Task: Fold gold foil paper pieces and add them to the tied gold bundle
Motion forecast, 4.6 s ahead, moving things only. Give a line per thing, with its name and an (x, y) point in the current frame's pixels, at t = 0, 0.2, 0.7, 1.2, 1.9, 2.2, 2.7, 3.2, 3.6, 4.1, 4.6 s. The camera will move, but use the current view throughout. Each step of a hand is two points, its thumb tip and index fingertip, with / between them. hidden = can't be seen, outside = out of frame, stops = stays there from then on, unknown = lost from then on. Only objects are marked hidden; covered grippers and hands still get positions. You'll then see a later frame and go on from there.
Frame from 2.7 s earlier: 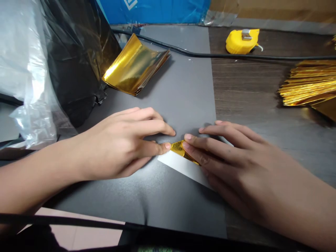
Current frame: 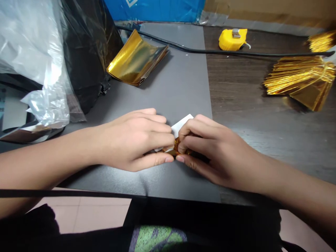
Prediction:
left hand: (173, 157)/(161, 153) (170, 153)/(159, 152) (168, 148)/(155, 156) (167, 147)/(154, 154) (166, 145)/(146, 154) (166, 146)/(148, 154) (165, 146)/(148, 154) (164, 145)/(146, 153) (166, 147)/(154, 150) (166, 146)/(150, 153) (166, 147)/(156, 150)
right hand: (179, 154)/(183, 160) (181, 150)/(181, 159) (180, 147)/(179, 155) (177, 146)/(183, 155) (177, 145)/(184, 154) (178, 146)/(185, 154) (177, 146)/(182, 153) (178, 144)/(182, 153) (176, 143)/(185, 155) (177, 142)/(183, 154) (176, 143)/(174, 149)

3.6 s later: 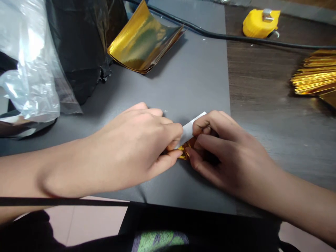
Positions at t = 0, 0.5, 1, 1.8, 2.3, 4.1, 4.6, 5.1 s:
folded gold foil paper with white backing: (185, 139) (185, 139) (185, 138) (181, 141) (184, 143) (196, 142) (189, 140) (191, 139)
left hand: (176, 150)/(164, 153) (177, 148)/(158, 155) (176, 149)/(165, 152) (171, 152)/(168, 143) (177, 172)/(165, 165) (189, 172)/(182, 171) unknown
right hand: (190, 146)/(200, 160) (191, 144)/(197, 158) (190, 146)/(187, 153) (189, 148)/(193, 157) (188, 150)/(190, 156) (210, 179)/(192, 169) (210, 176)/(194, 170) unknown

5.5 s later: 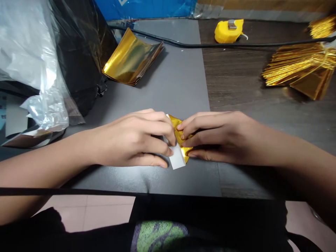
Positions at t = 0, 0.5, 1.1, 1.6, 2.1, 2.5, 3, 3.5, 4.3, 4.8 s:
folded gold foil paper with white backing: (177, 142) (179, 147) (178, 164) (182, 153) stops
left hand: (169, 168)/(170, 160) (173, 160)/(175, 145) (183, 191)/(164, 191) (180, 173)/(176, 173) (181, 169)/(173, 167) (182, 168)/(174, 167) (181, 166)/(174, 164) (181, 165)/(174, 163) (183, 169)/(174, 165) (180, 166)/(173, 166)
right hand: (191, 153)/(190, 156) (191, 160)/(191, 161) (186, 187)/(192, 186) (187, 174)/(189, 173) (189, 172)/(194, 175) (187, 174)/(193, 175) (184, 176)/(190, 174) (184, 178)/(189, 173) (188, 172)/(189, 172) (189, 170)/(191, 174)

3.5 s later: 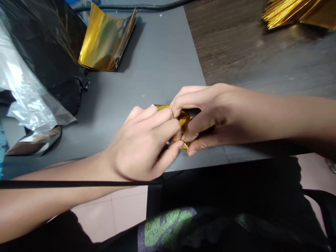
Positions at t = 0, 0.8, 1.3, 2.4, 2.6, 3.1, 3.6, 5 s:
folded gold foil paper with white backing: (181, 127) (179, 127) (180, 127) (179, 126) (179, 126) (178, 127) (173, 128) (174, 115)
left hand: (180, 140)/(173, 141) (182, 144)/(173, 143) (179, 142)/(172, 144) (177, 140)/(172, 145) (176, 140)/(171, 145) (177, 139)/(164, 143) (177, 140)/(159, 143) (162, 124)/(169, 122)
right hand: (182, 150)/(189, 147) (187, 146)/(190, 146) (187, 143)/(192, 147) (182, 146)/(193, 148) (182, 146)/(195, 149) (182, 149)/(193, 149) (182, 150)/(181, 146) (198, 131)/(188, 130)

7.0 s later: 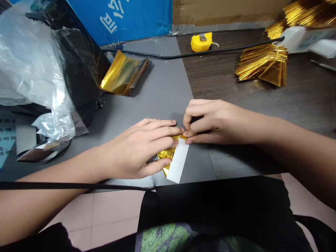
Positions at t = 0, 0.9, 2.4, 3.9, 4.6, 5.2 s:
folded gold foil paper with white backing: (175, 155) (168, 160) (167, 149) stops
left hand: (168, 160)/(174, 149) (168, 158)/(173, 151) (170, 159)/(166, 144) stops
right hand: (186, 142)/(193, 140) (184, 192)/(180, 177) (176, 164)/(177, 169) (175, 165)/(182, 173) (174, 167)/(186, 175) (175, 162)/(187, 174)

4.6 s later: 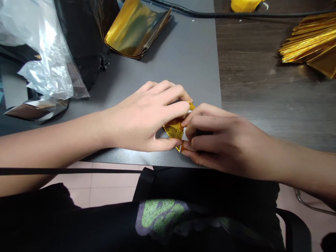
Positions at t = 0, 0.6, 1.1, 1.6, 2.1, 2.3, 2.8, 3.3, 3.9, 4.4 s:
folded gold foil paper with white backing: (179, 129) (178, 129) (178, 129) (178, 129) (178, 129) (178, 129) (180, 130) (180, 130) (183, 130) (180, 139)
left hand: (179, 141)/(178, 127) (178, 141)/(176, 126) (178, 140)/(177, 124) (181, 144)/(178, 127) (181, 143)/(179, 126) (181, 142)/(178, 125) (183, 143)/(180, 123) (182, 143)/(181, 125) (180, 143)/(184, 124) (170, 148)/(183, 135)
right hand: (185, 149)/(195, 159) (186, 145)/(197, 159) (180, 147)/(197, 155) (179, 146)/(195, 153) (178, 148)/(191, 149) (178, 146)/(193, 147) (191, 143)/(197, 144) (199, 147)/(198, 151) (207, 132)/(200, 135) (207, 133)/(201, 136)

